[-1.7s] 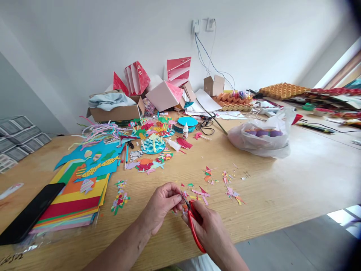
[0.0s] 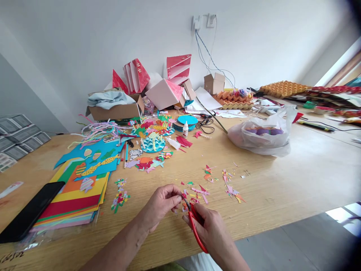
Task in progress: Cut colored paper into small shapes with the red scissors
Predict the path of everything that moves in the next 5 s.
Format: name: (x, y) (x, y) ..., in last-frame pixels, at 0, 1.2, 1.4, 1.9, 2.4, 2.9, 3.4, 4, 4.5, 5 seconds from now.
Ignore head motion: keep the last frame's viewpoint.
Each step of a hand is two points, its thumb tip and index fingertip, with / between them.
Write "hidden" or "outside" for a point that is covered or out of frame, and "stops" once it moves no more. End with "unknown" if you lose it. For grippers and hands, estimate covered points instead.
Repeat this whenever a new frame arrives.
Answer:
red-handled scissors: (193, 222) (194, 221) (194, 220) (195, 220) (195, 221) (196, 222) (195, 222) (201, 218) (213, 209) (213, 208)
small red paper piece: (183, 196) (185, 195) (185, 195) (184, 195) (185, 197) (184, 196) (183, 196) (182, 197) (121, 192) hidden
left hand: (185, 198)/(183, 201) (187, 194)/(183, 197) (188, 195)/(184, 198) (185, 194)/(183, 196) (187, 198)/(184, 198) (185, 196)/(182, 197) (185, 197)/(182, 199) (184, 197)/(181, 200) (122, 193)/(123, 198) (112, 199)/(114, 204)
right hand: (186, 215)/(196, 226) (188, 215)/(194, 221) (188, 214)/(194, 220) (187, 214)/(198, 224) (187, 215)/(197, 225) (188, 215)/(199, 226) (187, 217)/(198, 227) (193, 211)/(202, 224) (208, 200)/(210, 208) (207, 202)/(210, 208)

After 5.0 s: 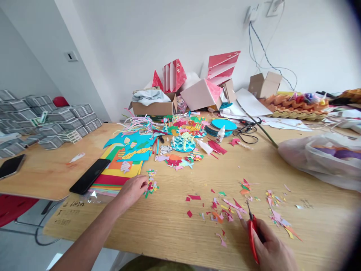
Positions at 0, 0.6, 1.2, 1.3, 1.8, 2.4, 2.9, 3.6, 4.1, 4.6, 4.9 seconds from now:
red-handled scissors: (252, 230) (247, 232) (247, 232) (246, 226) (229, 212) (229, 212) (232, 226) (229, 236) (230, 236) (232, 238) (232, 239)
small red paper scrap: (188, 199) (188, 199) (189, 196) (195, 197) (218, 203) (217, 203) (215, 197) (220, 203) stops
left hand: (145, 185)/(146, 189) (185, 200)/(189, 202) (188, 198)/(192, 202) (193, 200)/(196, 202) (212, 210)/(219, 209) (216, 207)/(217, 212) (218, 200)/(216, 203) (225, 204)/(221, 208) (225, 205)/(222, 208) (223, 204)/(219, 205) (225, 203)/(219, 204)
right hand: (245, 221)/(247, 228) (237, 222)/(247, 237) (233, 222)/(243, 236) (229, 221)/(237, 228) (216, 206)/(221, 210) (220, 205)/(221, 208) (219, 211)/(224, 222) (217, 222)/(225, 236) (216, 225)/(229, 241) stops

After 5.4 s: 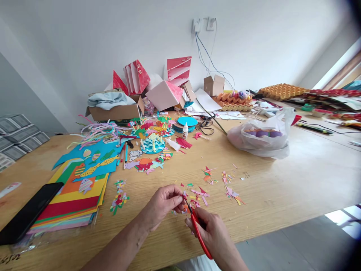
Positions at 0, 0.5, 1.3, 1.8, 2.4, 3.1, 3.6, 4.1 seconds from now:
red-handled scissors: (196, 227) (198, 228) (197, 226) (197, 227) (199, 229) (195, 204) (198, 203) (191, 202)
left hand: (186, 197)/(184, 201) (186, 198)/(184, 201) (185, 196)/(183, 200) (186, 197)/(183, 201) (189, 199)/(185, 204) (188, 205)/(184, 206) (185, 198)/(183, 204) (186, 198)/(184, 207)
right hand: (186, 219)/(195, 229) (188, 221)/(201, 231) (186, 220)/(197, 232) (186, 221)/(201, 231) (188, 222)/(202, 234) (189, 207)/(189, 206) (186, 203)/(191, 202) (185, 202)/(186, 203)

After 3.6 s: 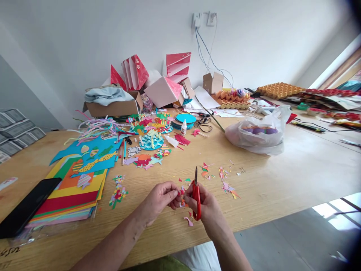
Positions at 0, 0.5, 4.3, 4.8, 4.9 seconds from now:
red-handled scissors: (196, 196) (189, 195) hidden (212, 199) (212, 199)
left hand: (183, 192)/(182, 197) (184, 192)/(182, 200) (153, 198)/(159, 197) (161, 208)/(164, 207) (161, 208)/(163, 208)

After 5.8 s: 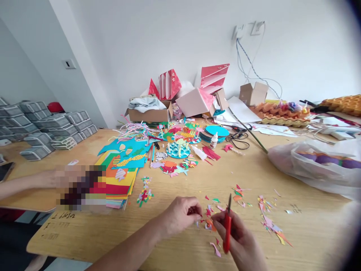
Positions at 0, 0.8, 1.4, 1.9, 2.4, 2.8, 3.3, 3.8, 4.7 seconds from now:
red-handled scissors: (228, 224) (215, 214) (211, 210) (206, 212) (205, 212) (208, 209) (203, 212) (200, 230) (200, 231)
small red paper square: (200, 216) (200, 212) (199, 210) (194, 210) (193, 212) (190, 205) stops
left hand: (198, 218)/(202, 219) (197, 215)/(200, 216) (198, 212)/(198, 211) (195, 210)/(192, 210) (191, 213)/(194, 209) (190, 205)/(187, 208) (192, 204)/(189, 209) (192, 199)/(191, 202) (193, 202)/(192, 204)
right hand: (215, 222)/(216, 221) (201, 210)/(205, 213) (199, 206)/(202, 209) (193, 209)/(197, 211) (192, 209)/(197, 211) (195, 205)/(199, 207) (194, 206)/(197, 213) (192, 217)/(199, 229) (190, 222)/(200, 235)

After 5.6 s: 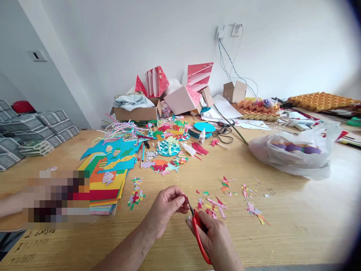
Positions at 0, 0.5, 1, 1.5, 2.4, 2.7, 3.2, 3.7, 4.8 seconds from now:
red-handled scissors: (198, 230) (198, 231) (201, 233) (200, 232) (213, 219) (198, 207) (207, 202) (196, 227) (196, 227)
small red paper square: (186, 199) (186, 203) (187, 202) (188, 203) (190, 206) (190, 207) (191, 202) (186, 196) (187, 200)
left hand: (187, 198)/(186, 201) (188, 202)/(187, 204) (189, 200)/(186, 203) (189, 202)/(188, 206) (191, 207)/(190, 210) (189, 209)/(191, 215) (195, 203)/(193, 205) (187, 195)/(185, 199) (187, 198)/(185, 200)
right hand: (187, 220)/(201, 234) (187, 222)/(201, 234) (190, 223)/(204, 237) (189, 223)/(204, 235) (200, 217)/(206, 222) (194, 207)/(196, 211) (194, 198)/(199, 201) (188, 217)/(195, 227) (186, 220)/(199, 232)

